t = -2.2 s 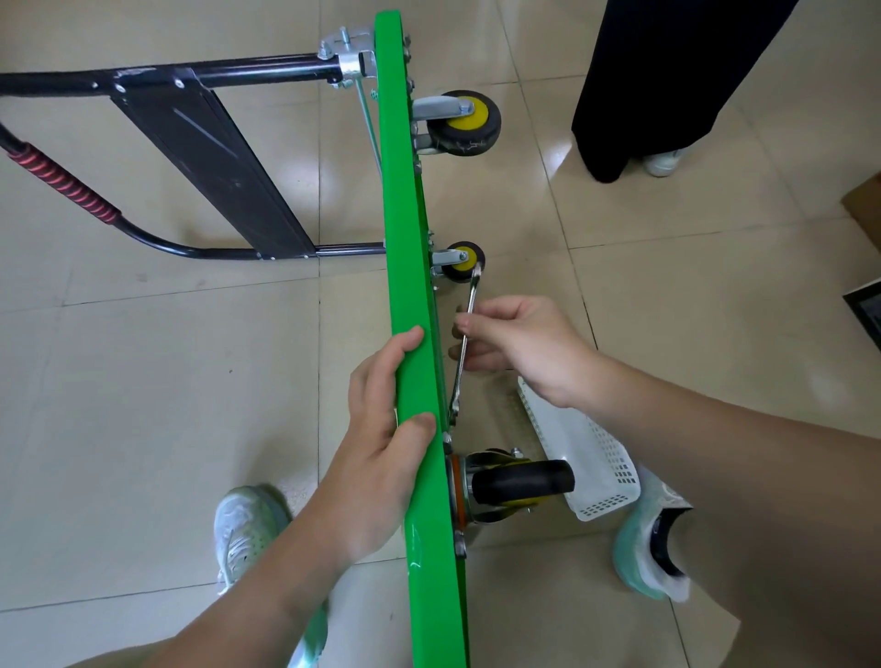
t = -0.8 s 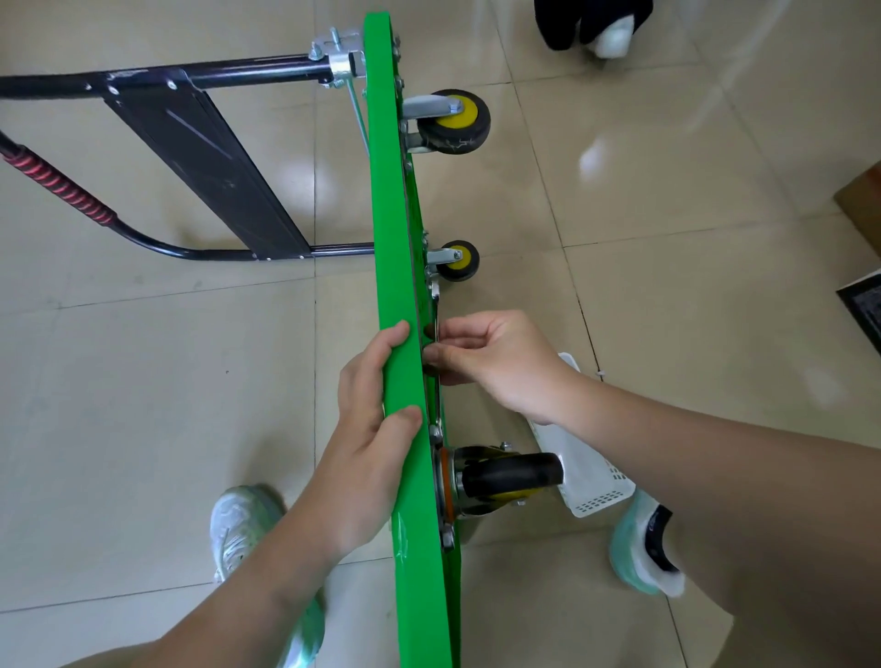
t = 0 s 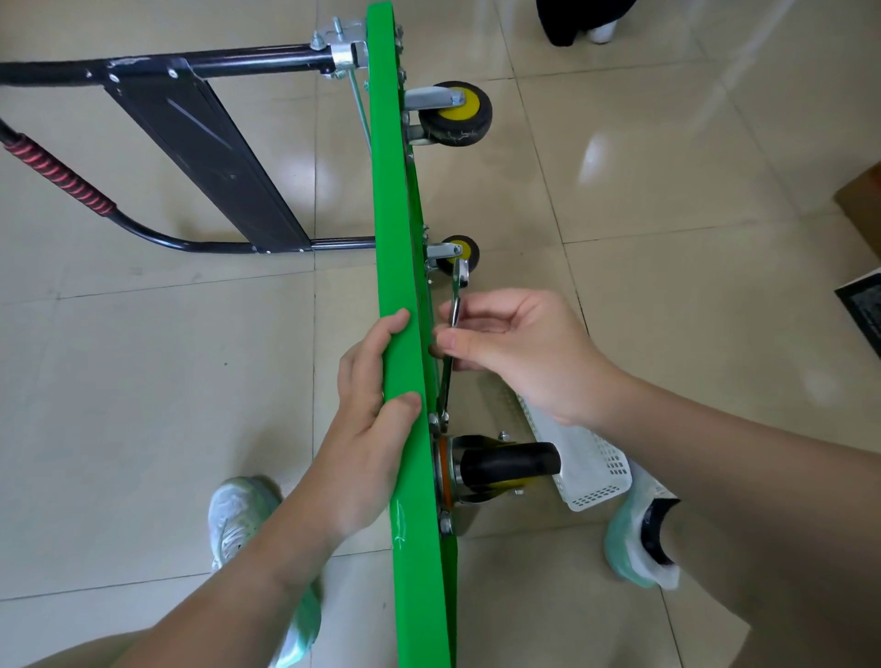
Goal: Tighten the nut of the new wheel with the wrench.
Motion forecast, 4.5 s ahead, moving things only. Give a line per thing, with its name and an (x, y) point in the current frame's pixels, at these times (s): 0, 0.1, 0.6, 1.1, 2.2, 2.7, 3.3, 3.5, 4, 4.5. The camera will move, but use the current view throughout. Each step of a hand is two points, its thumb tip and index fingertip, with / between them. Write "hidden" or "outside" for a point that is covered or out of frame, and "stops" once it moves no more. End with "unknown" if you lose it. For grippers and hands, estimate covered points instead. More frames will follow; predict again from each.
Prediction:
silver open-end wrench: (452, 342) (453, 352) (445, 363) (449, 376) (449, 378) (458, 355) (448, 365) (451, 357) (448, 365) (439, 360)
right hand: (442, 343)/(440, 314) (444, 362)/(444, 329) (433, 385)/(434, 347) (439, 404)/(437, 370) (443, 359)/(445, 363) (448, 369)/(449, 338) (435, 387)/(438, 352) (438, 374)/(442, 343) (434, 386)/(438, 352) (427, 377)/(427, 346)

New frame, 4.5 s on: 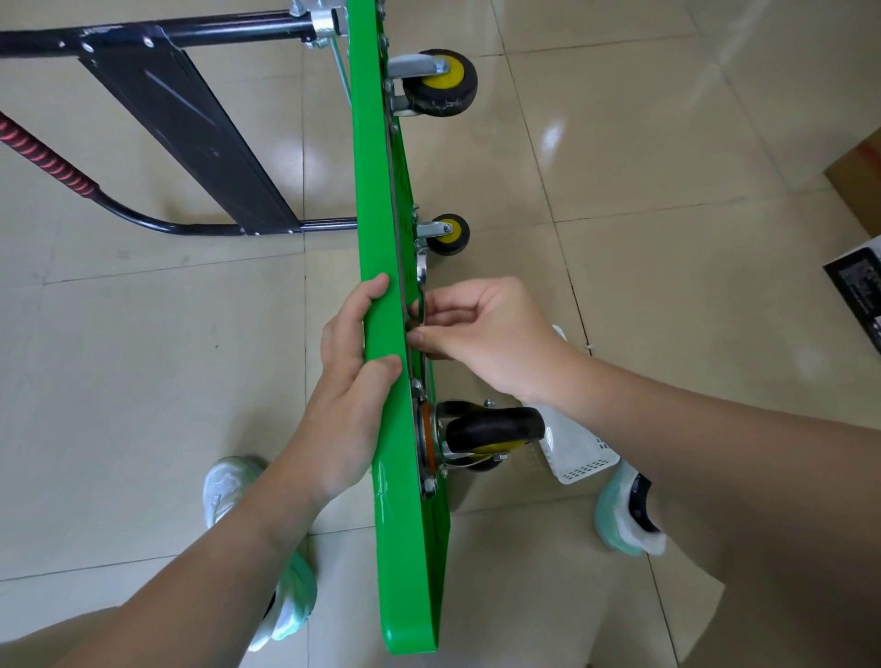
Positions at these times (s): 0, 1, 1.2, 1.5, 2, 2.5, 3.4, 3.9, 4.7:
silver open-end wrench: (423, 325) (430, 338) (443, 311) (438, 303) (427, 320) (432, 320) (427, 336) (438, 307) (430, 322)
right hand: (411, 342)/(410, 312) (420, 328)/(422, 331) (438, 301)/(438, 299) (427, 305)/(429, 277) (415, 344)/(416, 311) (419, 344)/(426, 314) (414, 328)/(420, 329) (427, 323)/(427, 292) (419, 341)/(419, 310)

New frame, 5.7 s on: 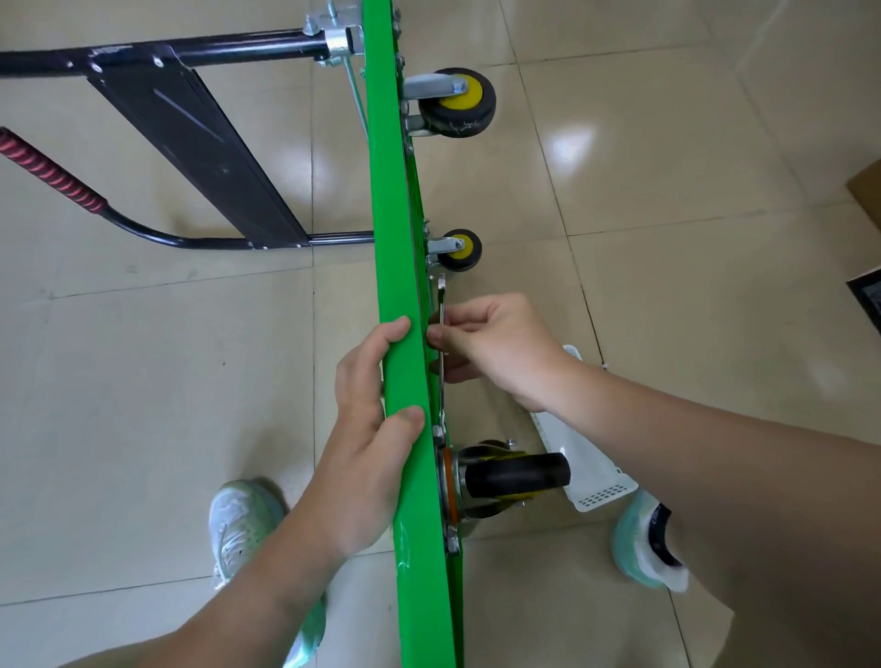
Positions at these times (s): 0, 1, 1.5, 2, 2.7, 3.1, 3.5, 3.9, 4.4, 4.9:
silver open-end wrench: (442, 353) (467, 348) (444, 361) (444, 349) (472, 365) (482, 360) (468, 348) (459, 354) (451, 358) (444, 357)
left hand: (414, 421)/(413, 324) (411, 412)/(405, 320) (413, 417)/(404, 323) (442, 425)/(416, 329) (445, 425)/(418, 325) (446, 421)/(417, 324) (439, 420)/(413, 322) (431, 418)/(408, 323) (432, 420)/(408, 323) (439, 435)/(411, 326)
right hand: (428, 332)/(425, 325) (455, 337)/(458, 316) (428, 360)/(427, 340) (423, 335)/(431, 329) (442, 336)/(443, 343) (470, 320)/(463, 326) (451, 318)/(447, 320) (440, 334)/(436, 335) (421, 345)/(415, 343) (420, 336)/(413, 331)

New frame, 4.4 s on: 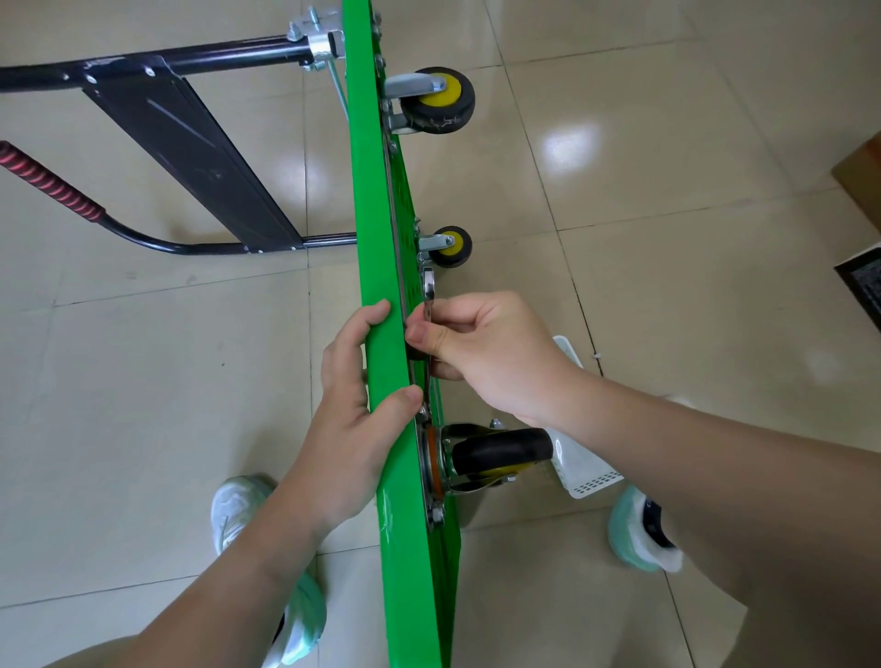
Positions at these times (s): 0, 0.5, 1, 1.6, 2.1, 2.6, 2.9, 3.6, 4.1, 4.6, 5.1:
silver open-end wrench: (428, 337) (424, 338) (456, 308) (485, 457) (453, 549) (460, 562) (447, 549) (472, 557) (450, 623) (437, 431) (470, 499)
left hand: (411, 397)/(387, 306) (417, 410)/(389, 307) (418, 404)/(385, 304) (406, 440)/(379, 345) (386, 500)/(368, 423) (391, 557)/(394, 484) (393, 554)/(394, 489) (398, 545)/(369, 463) (400, 562)/(384, 474) (406, 554)/(393, 473) (414, 557)/(398, 481)
right hand: (399, 325)/(393, 324) (400, 319)/(393, 314) (440, 283)/(438, 279) (468, 428)/(458, 429) (427, 534)/(409, 529) (433, 556)/(418, 548) (413, 565)/(400, 554) (440, 569)/(426, 576) (419, 627)/outside (411, 437)/(401, 419) (440, 494)/(427, 489)

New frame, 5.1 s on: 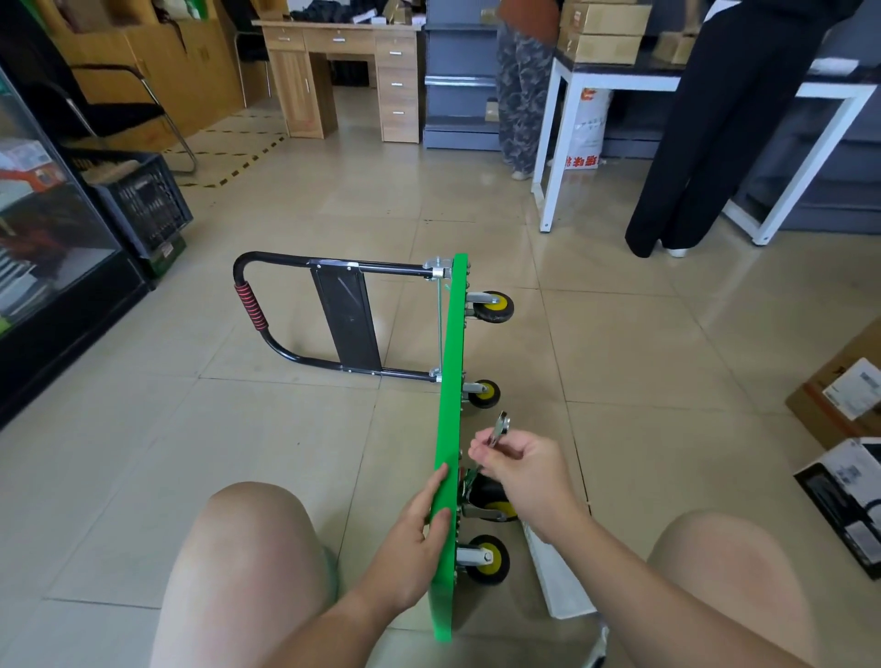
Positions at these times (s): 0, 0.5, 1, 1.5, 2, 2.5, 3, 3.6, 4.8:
silver open-end wrench: (486, 452) (485, 503) (461, 546) (474, 447) (500, 535) (469, 557) (467, 499) (492, 459) (484, 459)
right hand: (474, 450)/(471, 441) (470, 514)/(470, 495) (463, 540)/(444, 522) (464, 441)/(463, 431) (479, 541)/(483, 523) (465, 550)/(455, 525) (458, 507)/(454, 490) (481, 468)/(483, 455) (465, 478)/(475, 464)

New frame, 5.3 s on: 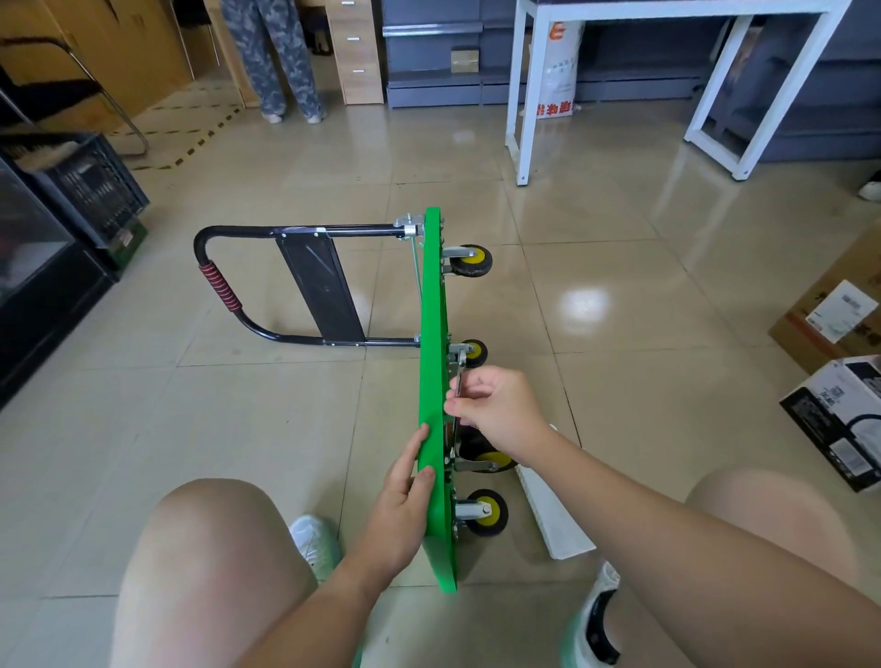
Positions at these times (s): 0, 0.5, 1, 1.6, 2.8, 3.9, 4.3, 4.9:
silver open-end wrench: (458, 399) (481, 476) (465, 504) (448, 409) (450, 485) (476, 449) (459, 510) (451, 401)
right hand: (447, 406)/(450, 393) (464, 487)/(472, 470) (452, 496)/(445, 484) (436, 412)/(437, 390) (453, 485)/(438, 473) (464, 465)/(469, 445) (455, 501)/(444, 495) (439, 409)/(441, 391)

